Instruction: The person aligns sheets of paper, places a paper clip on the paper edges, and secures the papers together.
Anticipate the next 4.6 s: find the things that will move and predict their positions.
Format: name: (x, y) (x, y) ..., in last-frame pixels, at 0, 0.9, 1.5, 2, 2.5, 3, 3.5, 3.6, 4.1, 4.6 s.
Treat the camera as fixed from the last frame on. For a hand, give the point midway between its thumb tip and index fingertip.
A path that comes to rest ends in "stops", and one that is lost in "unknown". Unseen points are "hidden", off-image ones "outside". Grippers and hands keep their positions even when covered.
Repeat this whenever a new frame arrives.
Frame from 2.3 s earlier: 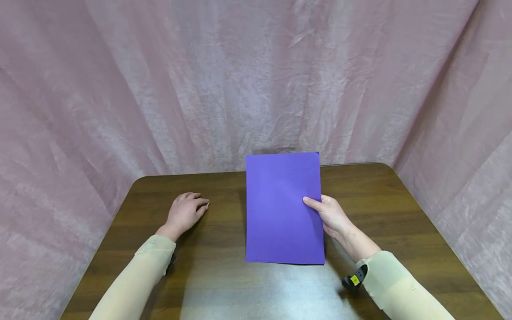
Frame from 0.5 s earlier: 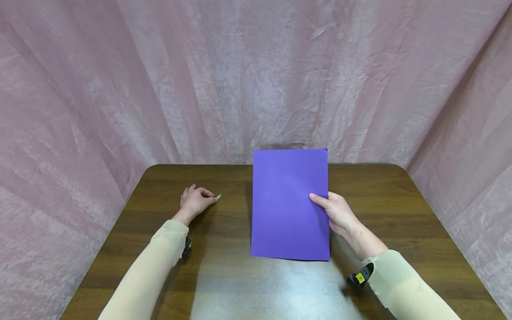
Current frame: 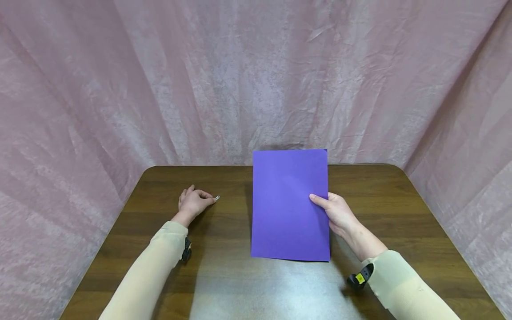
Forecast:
small paper clip: (217, 198) (215, 199) (216, 199) (216, 199) (214, 200) (212, 195) (210, 189) (209, 188) (206, 177) (206, 177)
left hand: (211, 200) (212, 201) (211, 201) (212, 201) (210, 202) (208, 197) (206, 190) (205, 189) (201, 180) (200, 179)

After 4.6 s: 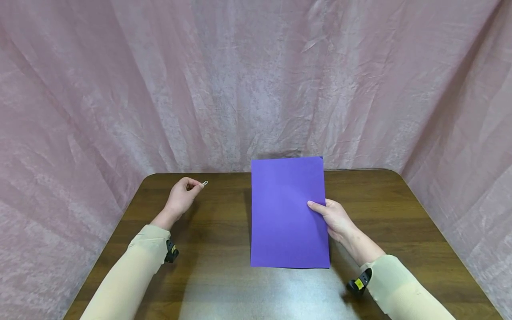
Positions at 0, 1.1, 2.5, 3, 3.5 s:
small paper clip: (205, 183) (204, 184) (203, 178) (212, 177) (206, 172)
left hand: (199, 185) (202, 186) (200, 180) (208, 177) (202, 173)

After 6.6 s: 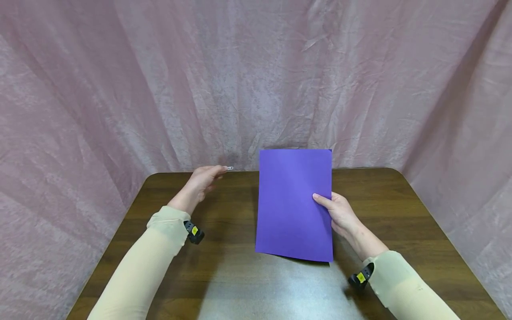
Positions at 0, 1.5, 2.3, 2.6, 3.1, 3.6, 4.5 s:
purple paper stack: (295, 204) (294, 203) (288, 205) stops
small paper clip: (229, 168) (234, 167) (241, 164) stops
left hand: (225, 170) (228, 169) (234, 167) (235, 165) stops

